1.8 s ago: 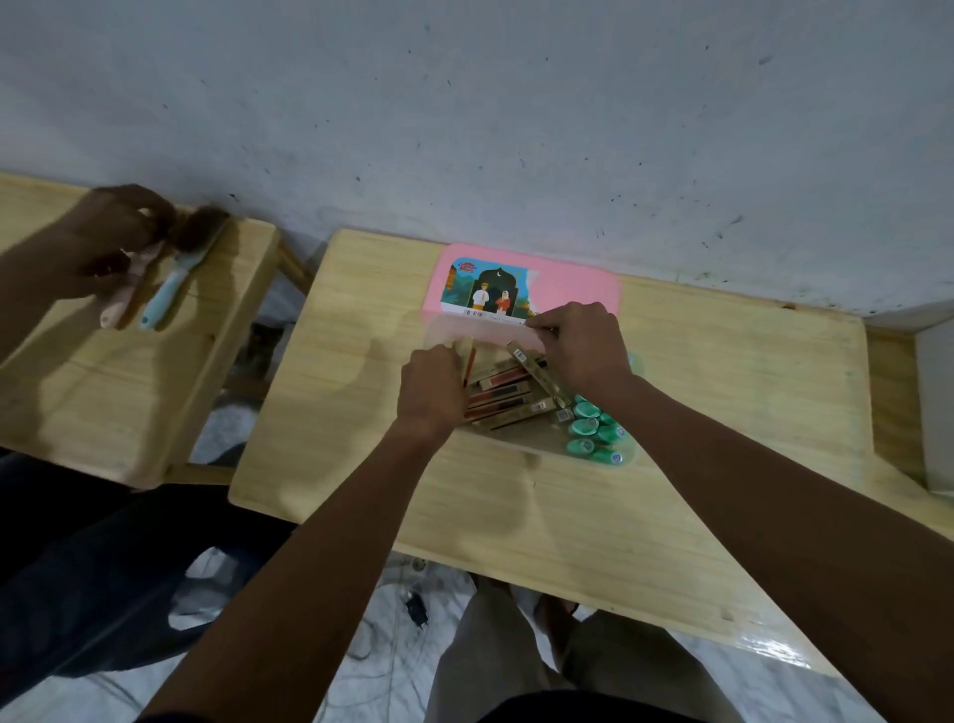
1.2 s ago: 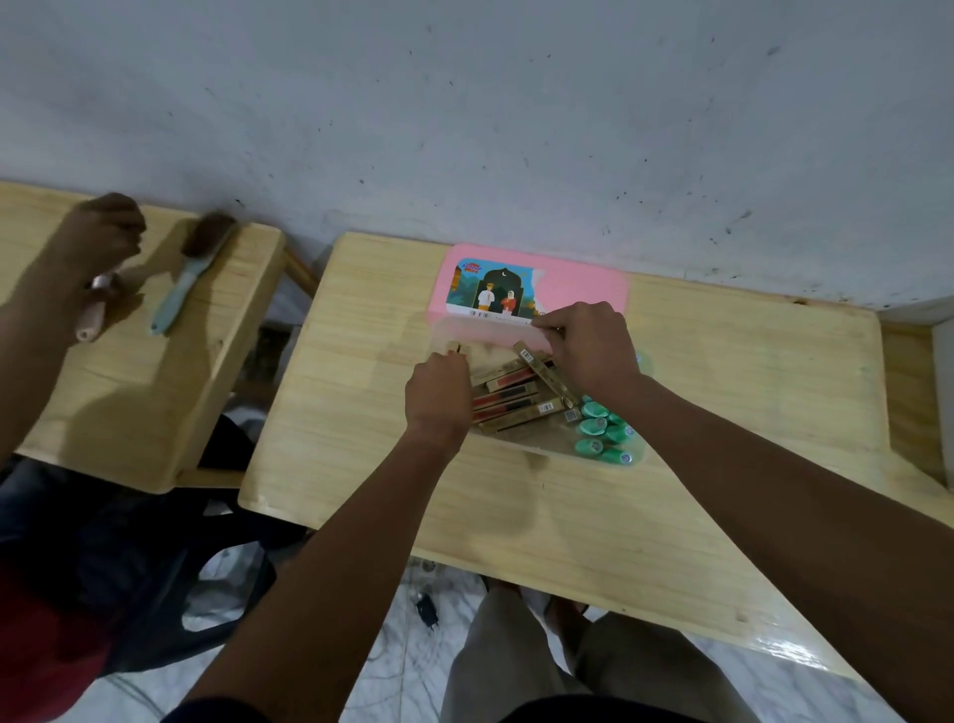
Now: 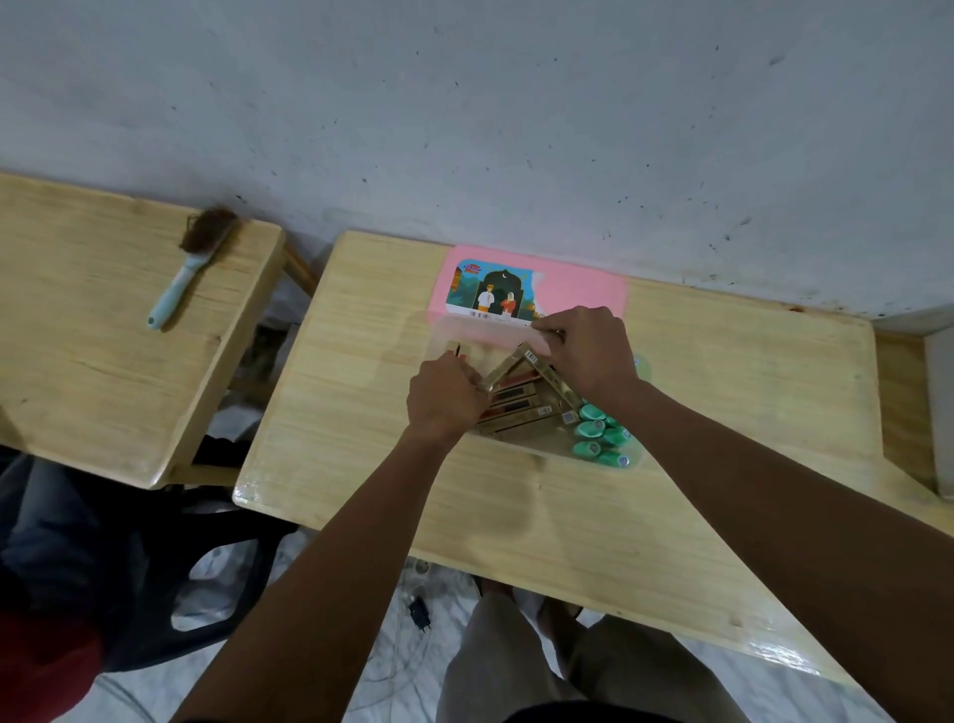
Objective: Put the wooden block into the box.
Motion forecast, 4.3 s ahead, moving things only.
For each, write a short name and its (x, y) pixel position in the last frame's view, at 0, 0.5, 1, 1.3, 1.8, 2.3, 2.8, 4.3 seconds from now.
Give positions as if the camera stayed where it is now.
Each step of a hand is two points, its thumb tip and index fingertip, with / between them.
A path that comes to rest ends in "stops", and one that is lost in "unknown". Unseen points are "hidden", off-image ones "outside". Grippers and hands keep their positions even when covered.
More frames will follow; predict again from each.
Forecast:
slim wooden block with red and black stripe: (504, 370) (487, 370) (484, 371) (477, 368) (471, 367) (470, 373) (470, 373) hidden
small bunch of striped wooden blocks: (508, 398) (508, 398) (508, 398) (508, 398) (508, 398) (489, 410) (492, 406) (477, 390)
left hand: (487, 393)/(480, 386) (472, 384)/(465, 395) (466, 389)/(469, 395) (462, 385)/(456, 389) (454, 391)/(450, 383) (451, 394)/(447, 390) (449, 394)/(445, 391) (456, 383)/(452, 385)
right hand: (546, 328)/(536, 320) (545, 330)/(534, 321) (546, 329)/(534, 322) (546, 329)/(534, 322) (549, 331)/(536, 320) (495, 412)/(486, 396) (523, 392)/(504, 389) (495, 373)/(468, 367)

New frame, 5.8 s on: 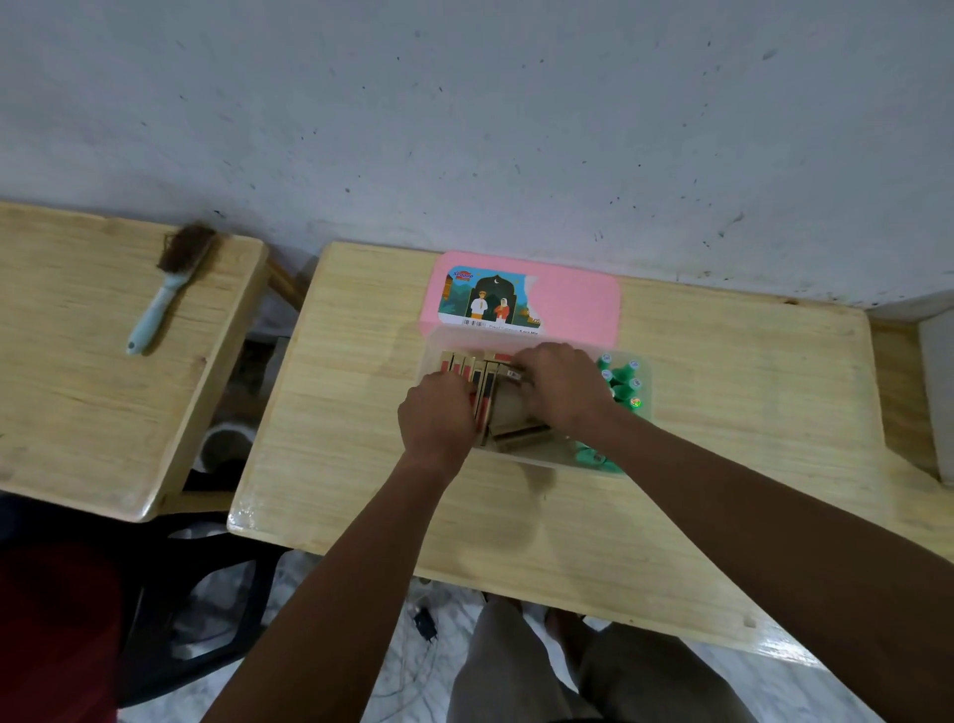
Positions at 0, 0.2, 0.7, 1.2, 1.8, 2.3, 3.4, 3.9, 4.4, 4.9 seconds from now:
slim wooden block with red and black stripe: (516, 376) (521, 378) (510, 383) (504, 344) (487, 359) (481, 357) (478, 396) hidden hidden hidden
slim wooden block with red and black stripe: hidden hidden hidden (499, 408) (499, 408) (488, 406) (489, 393) (487, 388) (487, 388) hidden
slim wooden block with red and black stripe: hidden hidden hidden hidden hidden hidden hidden (514, 432) (499, 398) (473, 380)
left hand: (458, 392)/(467, 387) (462, 397)/(470, 398) (464, 404)/(463, 400) (483, 406)/(492, 407) (478, 373)/(478, 385) (470, 384)/(481, 376) (463, 391)/(481, 388) (504, 424)/(483, 410) (497, 426)/(471, 420) (438, 403)/(444, 392)
right hand: (531, 386)/(515, 371) (524, 375)/(504, 336) (515, 376)/(507, 344) (504, 339)/(506, 304) (493, 369)/(501, 335) (526, 401)/(512, 390) (491, 409)/(502, 416) (540, 431)/(519, 420) (533, 419)/(515, 409) (524, 407)/(499, 383)

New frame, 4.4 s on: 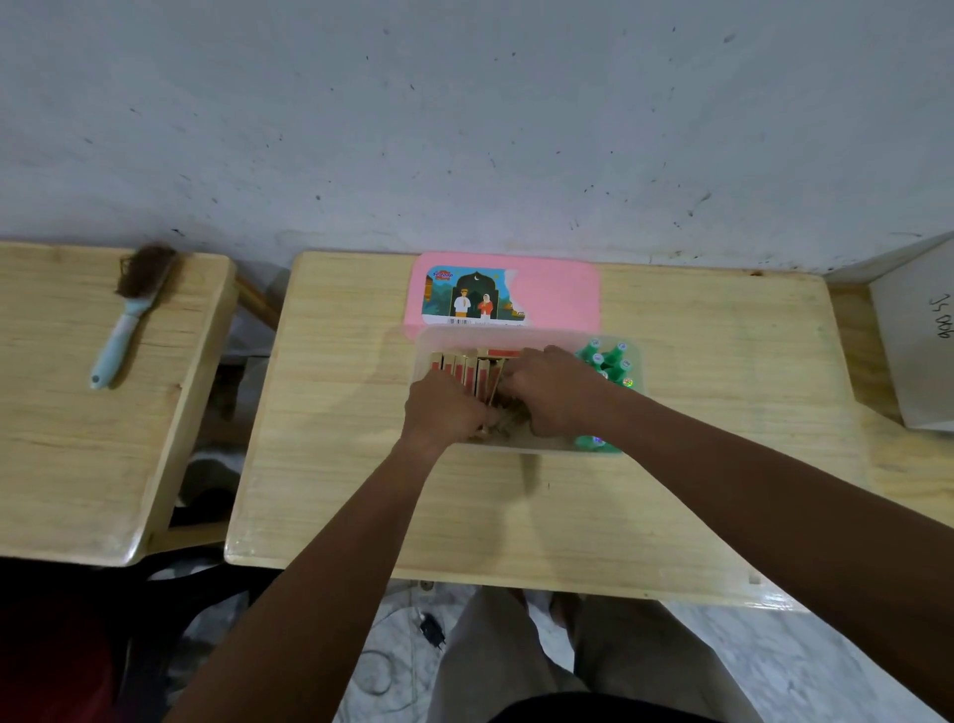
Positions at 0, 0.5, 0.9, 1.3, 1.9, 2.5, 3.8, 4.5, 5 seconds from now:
slim wooden block with red and black stripe: (496, 392) (468, 377) (458, 378) (445, 404) (455, 396) hidden hidden hidden hidden
slim wooden block with red and black stripe: hidden hidden hidden hidden (503, 407) (495, 371) (456, 389) (458, 392) (460, 403)
left hand: (498, 420)/(471, 417) (436, 404)/(440, 393) (430, 387)/(440, 386) (421, 392)/(409, 373) (419, 403)/(423, 402) (431, 415)/(428, 395) (426, 417)/(427, 410) (425, 416)/(423, 415) (428, 415)/(429, 408)
right hand: (532, 410)/(512, 402) (521, 399)/(493, 378) (474, 381)/(456, 352) (438, 388)/(424, 378) (515, 402)/(498, 398) (503, 372)/(498, 349) (466, 363)/(478, 376) (456, 354)/(483, 373) (475, 394)/(493, 390)

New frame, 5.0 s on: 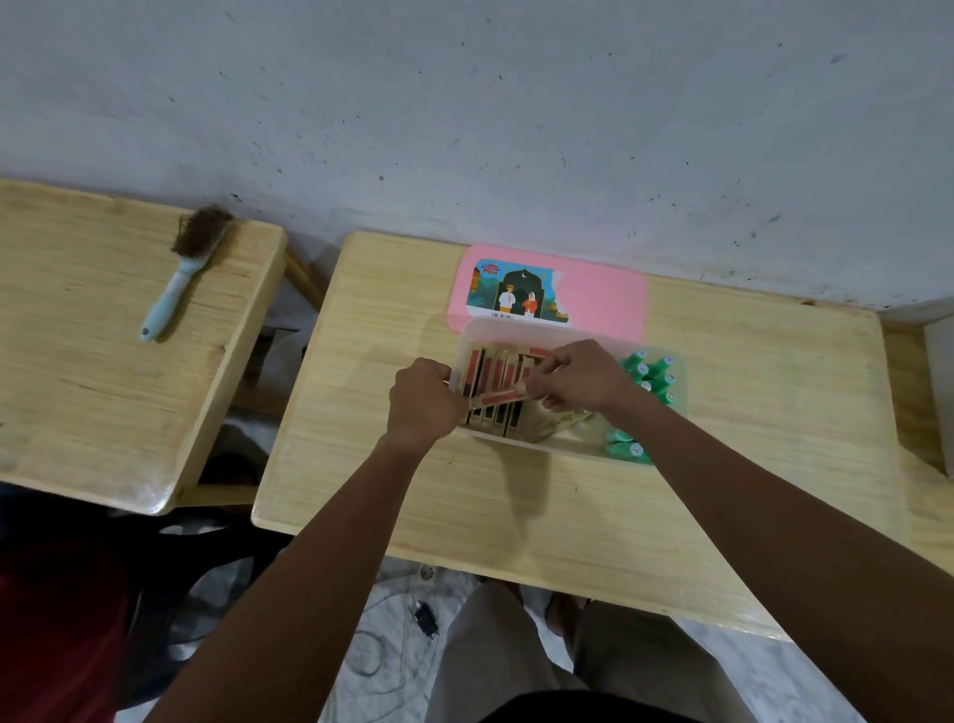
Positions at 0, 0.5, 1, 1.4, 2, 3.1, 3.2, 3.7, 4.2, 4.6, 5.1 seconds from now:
slim wooden block with red and black stripe: (499, 397) (513, 375) (504, 385) (506, 391) (506, 391) (506, 391) (506, 391) hidden hidden hidden hidden
slim wooden block with red and black stripe: (540, 353) (540, 353) (544, 352) (547, 352) (526, 364) (518, 398) (518, 398) (518, 398) hidden hidden hidden
slim wooden block with red and black stripe: (563, 423) (563, 423) (563, 423) (563, 423) (563, 423) (553, 432) (553, 426) (533, 393) (520, 392) (515, 389) (527, 386)
left hand: (466, 404)/(468, 398) (463, 407)/(469, 396) (480, 394)/(470, 396) (486, 396)/(466, 393) (477, 397)/(465, 396) (494, 401)/(465, 394) stops
right hand: (517, 390)/(533, 388) (522, 382)/(526, 383) (511, 370)/(507, 376) (573, 372)/(557, 361) (519, 364)/(534, 372) (569, 415)/(541, 415) (563, 411)/(544, 413) (535, 390)/(529, 348) (517, 382)/(519, 357) (522, 382)/(530, 356) (561, 390)/(553, 384)

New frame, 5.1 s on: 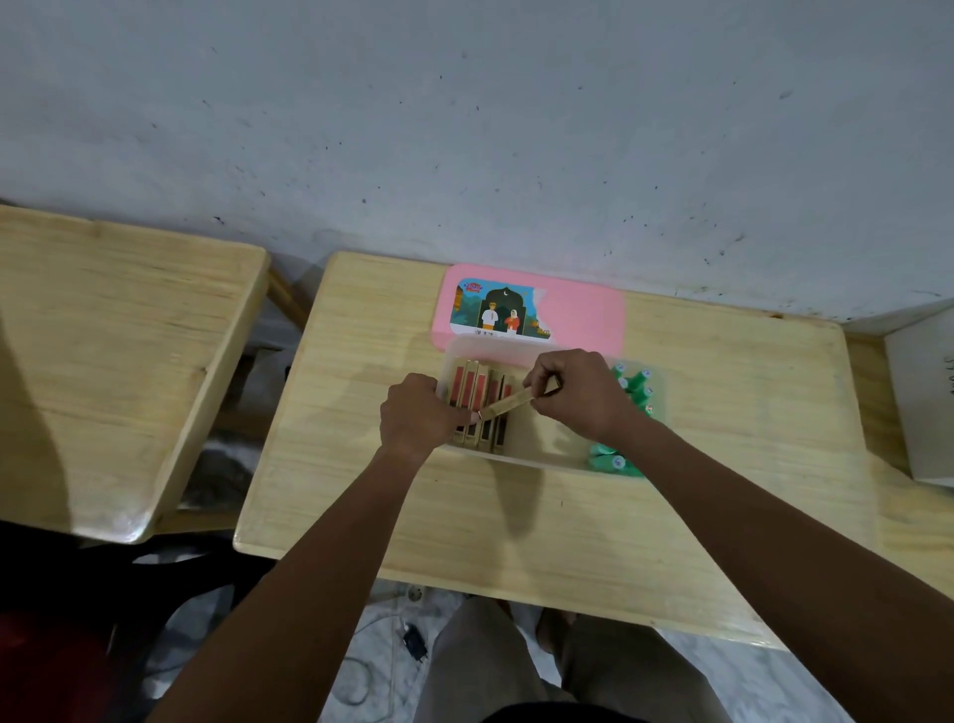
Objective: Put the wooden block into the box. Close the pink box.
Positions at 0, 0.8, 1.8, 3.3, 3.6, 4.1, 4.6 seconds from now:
pink lid with picture sticker: (529, 313) (529, 313) (529, 313) (533, 310) (543, 287) (579, 347) (554, 407)
slim wooden block with red and black stripe: (510, 402) (516, 412) (495, 395) (490, 410) (490, 410) (490, 410) hidden
left hand: (482, 415)/(450, 405) (484, 415)/(450, 402) (466, 415)/(450, 414) (464, 314)/(443, 315) (447, 261)/(456, 285) (442, 329)/(443, 315) (441, 390)/(449, 381)
right hand: (544, 405)/(536, 399) (544, 416)/(521, 401) (481, 406)/(497, 412) (626, 326)/(628, 318) (652, 304)/(651, 294) (720, 363)/(724, 343) (674, 416)/(667, 401)

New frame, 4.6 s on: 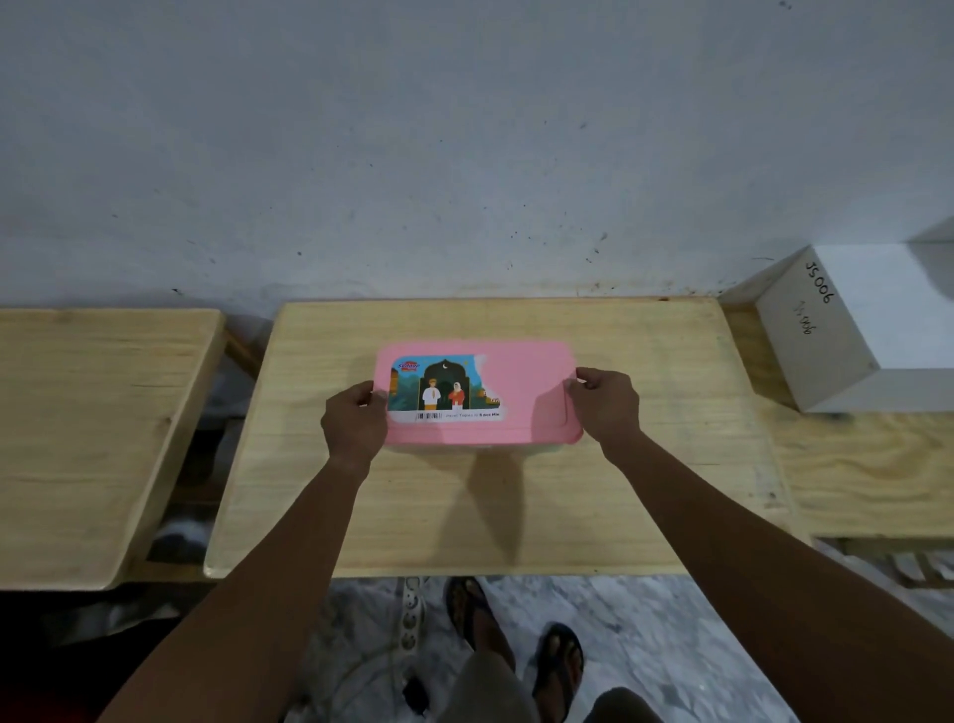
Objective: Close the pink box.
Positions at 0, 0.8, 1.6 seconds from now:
pink lid with picture sticker: (477, 392) (477, 393) (492, 305)
clear plastic box: (480, 428) (478, 433) (493, 360)
left hand: (377, 391)/(385, 384) (392, 395)/(386, 408) (414, 307)/(411, 320)
right hand: (574, 380)/(569, 371) (566, 383)/(565, 386) (571, 300)/(570, 307)

